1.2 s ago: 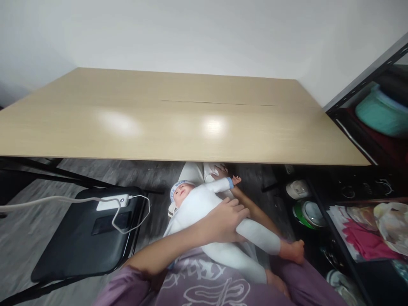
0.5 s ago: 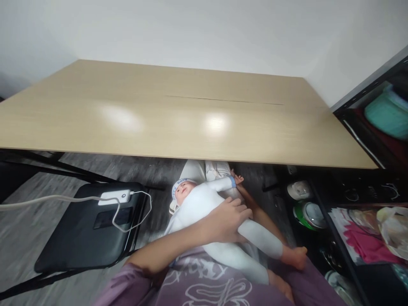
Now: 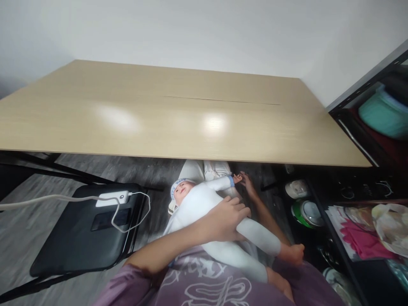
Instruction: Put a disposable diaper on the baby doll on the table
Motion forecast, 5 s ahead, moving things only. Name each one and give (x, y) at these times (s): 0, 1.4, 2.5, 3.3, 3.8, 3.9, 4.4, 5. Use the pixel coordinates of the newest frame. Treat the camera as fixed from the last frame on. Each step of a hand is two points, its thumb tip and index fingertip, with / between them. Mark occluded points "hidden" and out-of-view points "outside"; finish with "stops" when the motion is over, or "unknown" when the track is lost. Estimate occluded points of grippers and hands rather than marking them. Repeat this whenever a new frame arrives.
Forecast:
baby doll in white outfit: (214, 217) (205, 234) (229, 179) (217, 132) (217, 113) (216, 109) (215, 98) (216, 96)
left hand: (247, 240)/(246, 220) (173, 231)/(168, 221) (197, 163)/(196, 144) (192, 120)/(184, 117) (193, 104)/(184, 102) (194, 101)/(184, 100) (190, 95)/(185, 88) (187, 97)/(182, 90)

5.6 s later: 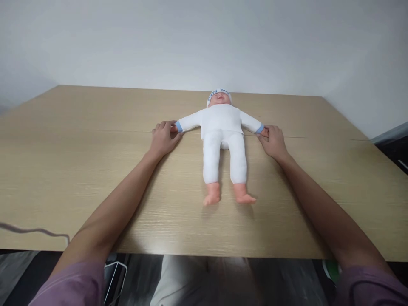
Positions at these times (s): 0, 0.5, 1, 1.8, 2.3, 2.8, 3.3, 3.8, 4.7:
white disposable diaper: hidden (229, 278) (229, 278) (234, 265) (231, 261) outside outside outside (222, 247)
left hand: (183, 133)/(177, 124) (180, 132)/(175, 127) (209, 183)/(215, 179) (229, 266)/(220, 257) (232, 256)/(222, 253) unknown
right hand: (259, 135)/(261, 129) (260, 137)/(264, 127) (271, 160)/(265, 161) (255, 270)/(252, 263) (244, 254)/(239, 245) unknown

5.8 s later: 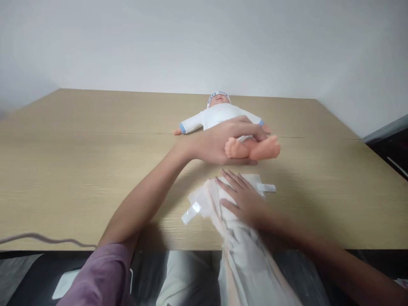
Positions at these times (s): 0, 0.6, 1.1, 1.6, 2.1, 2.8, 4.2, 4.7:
baby doll in white outfit: (224, 122) (220, 124) (224, 124) (226, 130) (223, 129) (223, 144) stops
white disposable diaper: (237, 228) (229, 191) (223, 164) (223, 164) (223, 164) (223, 163) (220, 137) (223, 152)
left hand: (253, 159)/(260, 152) (258, 134)/(263, 115) (251, 147)/(252, 130) (223, 171)/(225, 151) (193, 178)/(208, 172) (215, 187)/(210, 173) (212, 115)/(214, 122) (212, 124)/(208, 126)

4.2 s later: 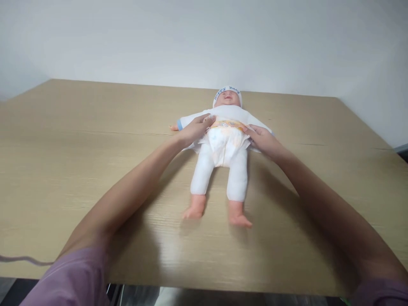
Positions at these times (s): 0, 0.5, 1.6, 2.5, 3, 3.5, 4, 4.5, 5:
white disposable diaper: (224, 143) (228, 162) (226, 170) (229, 173) (227, 168) (224, 172) (226, 171) (225, 168) (229, 171)
left hand: (217, 117)/(219, 124) (217, 129)/(212, 131) (257, 168)/(251, 152) (250, 167)/(254, 134) (186, 161)/(179, 142) (188, 164)/(175, 169) (216, 136)/(204, 149) (215, 142)/(208, 143) (214, 190)/(215, 188)
right hand: (240, 127)/(241, 136) (264, 138)/(260, 146) (260, 164)/(267, 171) (256, 176)/(245, 153) (255, 164)/(244, 148) (211, 154)/(213, 149) (213, 158)/(213, 141) (223, 145)/(217, 140) (234, 188)/(230, 184)

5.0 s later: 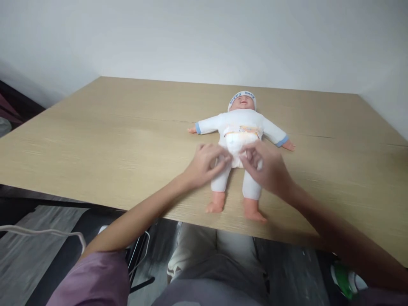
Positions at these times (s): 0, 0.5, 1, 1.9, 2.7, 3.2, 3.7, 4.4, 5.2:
left hand: (228, 159)/(228, 160) (235, 169)/(224, 165) (234, 166)/(222, 168) (232, 166)/(229, 166) (230, 166)/(225, 160) (231, 161)/(223, 153) (233, 158)/(229, 158) (234, 162)/(231, 162) (235, 161)/(233, 161)
right hand: (242, 158)/(240, 155) (244, 166)/(247, 168) (244, 170)/(246, 164) (240, 178)/(240, 166) (240, 174)/(242, 167) (243, 175)/(244, 169) (241, 173)/(244, 169) (246, 171)/(247, 166) (242, 171)/(245, 165)

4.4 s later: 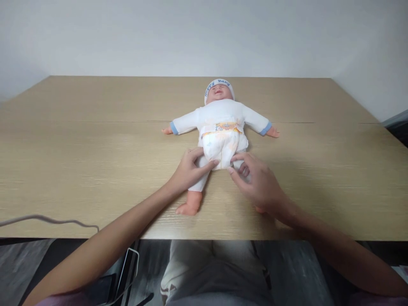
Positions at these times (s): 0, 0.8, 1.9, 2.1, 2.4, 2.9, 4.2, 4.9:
left hand: (219, 161)/(216, 161) (219, 160)/(218, 160) (215, 152)/(214, 157) (214, 153)/(213, 158) (205, 156)/(205, 154) (195, 131)/(191, 118) (242, 142)/(239, 129) (242, 141)/(244, 119)
right hand: (232, 170)/(233, 164) (228, 170)/(231, 163) (234, 159)/(238, 163) (235, 163)/(236, 164) (247, 173)/(242, 166) (254, 139)/(247, 127) (236, 124)/(241, 132) (242, 146)/(231, 132)

